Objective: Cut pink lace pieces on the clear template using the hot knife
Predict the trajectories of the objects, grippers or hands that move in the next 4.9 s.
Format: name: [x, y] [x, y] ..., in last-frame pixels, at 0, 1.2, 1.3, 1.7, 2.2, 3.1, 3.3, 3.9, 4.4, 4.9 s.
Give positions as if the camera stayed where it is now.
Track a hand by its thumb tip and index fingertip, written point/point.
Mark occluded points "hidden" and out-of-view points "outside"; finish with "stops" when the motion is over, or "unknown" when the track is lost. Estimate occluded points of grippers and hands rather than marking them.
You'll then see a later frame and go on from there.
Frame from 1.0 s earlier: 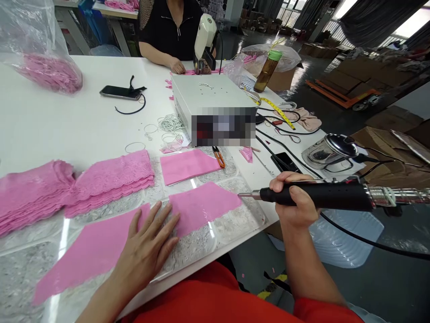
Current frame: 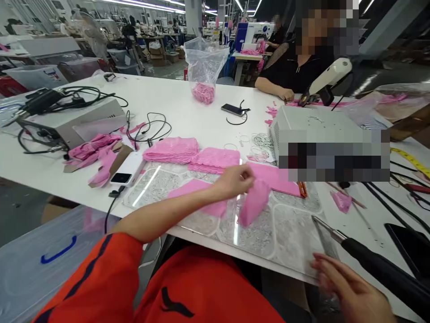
lined pink lace piece: [254, 199] [204, 202] [205, 201] [196, 158] [174, 150] [170, 148] stops
lined pink lace piece: [196, 192] [200, 203] [200, 203] [192, 159] [172, 151] hidden hidden hidden hidden hidden
sheer pink lace piece: hidden hidden hidden hidden hidden [210, 156] [211, 156] [202, 158] [208, 155] [184, 189]
left hand: [251, 182]/[253, 184] [168, 204]/[174, 201] [168, 200]/[174, 202] [160, 141]/[162, 144] [146, 152]/[149, 154] [197, 152]/[200, 156] [197, 153]/[200, 157] [194, 151]/[197, 156] [194, 146]/[197, 152] [159, 190]/[160, 196]

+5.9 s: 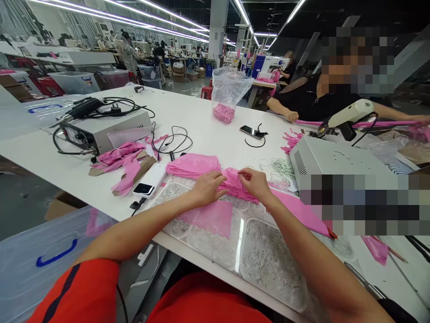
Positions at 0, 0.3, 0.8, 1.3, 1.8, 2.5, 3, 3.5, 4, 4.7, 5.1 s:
sheer pink lace piece: [233, 178] [236, 180] [247, 178] [284, 239] [287, 250] [287, 247] [287, 247] [286, 245] [285, 243] [284, 248] [282, 251]
left hand: [227, 191]/[226, 182] [231, 177]/[231, 177] [248, 186]/[239, 180] [253, 233]/[255, 235] [267, 255]/[272, 254] [264, 265]/[274, 268] [269, 266]/[273, 269] [280, 266]/[276, 267] [276, 257]/[278, 262] [266, 269]/[275, 269] [256, 251]/[259, 253]
right hand: [240, 175]/[236, 174] [240, 176]/[236, 175] [253, 170]/[252, 172] [321, 252]/[321, 262] [320, 268]/[314, 269] [287, 269]/[286, 274] [292, 270]/[286, 269] [291, 269]/[285, 269] [285, 264]/[279, 265] [309, 272]/[299, 262] [331, 281]/[323, 273]

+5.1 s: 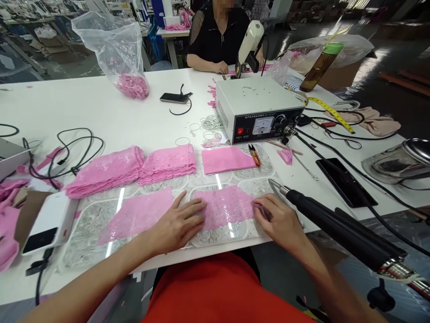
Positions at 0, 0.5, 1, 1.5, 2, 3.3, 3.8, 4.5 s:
plain pink fabric piece: hidden [220, 159] [219, 159] [222, 167] [223, 207] stops
left hand: [198, 225]/[204, 223] [210, 170]/[210, 170] [209, 165]/[208, 168] [208, 179]/[206, 182] [203, 218]/[201, 228] [203, 217]/[202, 224] [205, 233]/[205, 227] [199, 230]/[199, 235]
right hand: [258, 207]/[253, 204] [231, 164]/[226, 163] [226, 166]/[224, 163] [237, 180]/[232, 180] [244, 220]/[229, 216] [239, 222]/[233, 221] [222, 227]/[217, 228] [223, 227]/[217, 226]

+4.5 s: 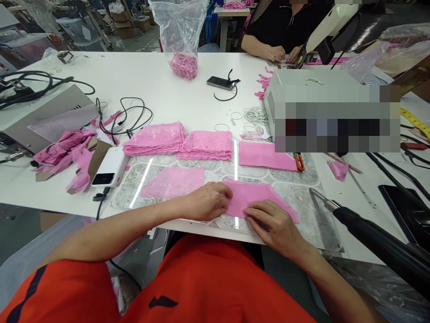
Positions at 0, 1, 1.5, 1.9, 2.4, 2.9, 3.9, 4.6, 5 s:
plain pink fabric piece: [254, 197] [255, 198] [257, 195] [249, 196] [251, 197] [248, 192] hidden [192, 186] [181, 184]
plain pink fabric piece: [254, 199] [255, 200] [257, 197] [243, 204] stops
left hand: [225, 210]/[223, 215] [224, 211]/[224, 216] [227, 206]/[226, 211] [227, 199]/[225, 205] [226, 200]/[224, 206] [227, 196]/[226, 202] [218, 169]/[224, 183] [178, 180]/[174, 184] [158, 184]/[162, 186]
right hand: [250, 215]/[244, 213] [252, 216]/[244, 213] [240, 208]/[237, 208] [261, 209]/[260, 203] [285, 200]/[278, 195] [274, 200]/[263, 193] [237, 167]/[224, 165] [220, 179]/[219, 179] [207, 168]/[205, 172]

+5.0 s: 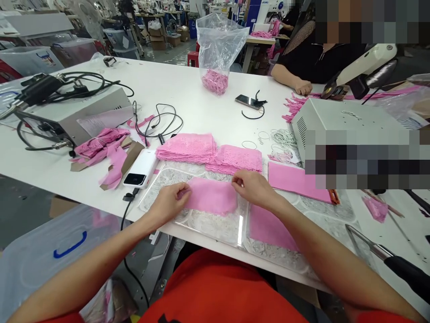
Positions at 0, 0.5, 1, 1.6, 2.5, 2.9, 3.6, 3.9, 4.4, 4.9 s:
plain pink fabric piece: [210, 195] [212, 196] [222, 193] stops
plain pink fabric piece: [270, 228] [270, 228] [281, 222] [319, 233] stops
left hand: [189, 192]/[190, 194] [194, 211]/[204, 202] [210, 213]/[226, 208] [284, 237]/[304, 233] [292, 236]/[310, 233] unknown
right hand: [239, 183]/[236, 187] [232, 214]/[228, 215] [312, 229]/[303, 224] [354, 269]/[349, 256] [350, 269]/[344, 255] [350, 269]/[344, 251] [350, 268]/[342, 249] [352, 269]/[346, 249] [368, 275]/[370, 260] [351, 270]/[348, 255]

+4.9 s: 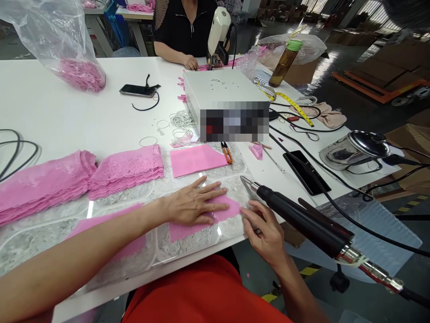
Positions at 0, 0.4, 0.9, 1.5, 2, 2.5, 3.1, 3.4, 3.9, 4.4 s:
black handheld hot knife: [304, 221] [304, 221] [304, 221] [304, 221] [304, 221] [307, 214] [341, 232] [337, 231] [336, 229] [331, 230]
left hand: [213, 223]/[228, 208] [214, 222]/[228, 208] [216, 223]/[231, 209] [221, 220]/[236, 208] [222, 223]/[238, 207] [224, 220]/[239, 211] [224, 220]/[239, 210] [224, 220]/[239, 209] [224, 220]/[239, 210] [212, 224]/[227, 215]
right hand: [247, 219]/[240, 211] [248, 218]/[241, 210] [247, 219]/[241, 211] [247, 219]/[242, 212] [259, 216]/[259, 209] [286, 209]/[299, 188] [344, 227]/[322, 214] [331, 221]/[314, 212] [326, 222]/[311, 216] [330, 223]/[316, 212]

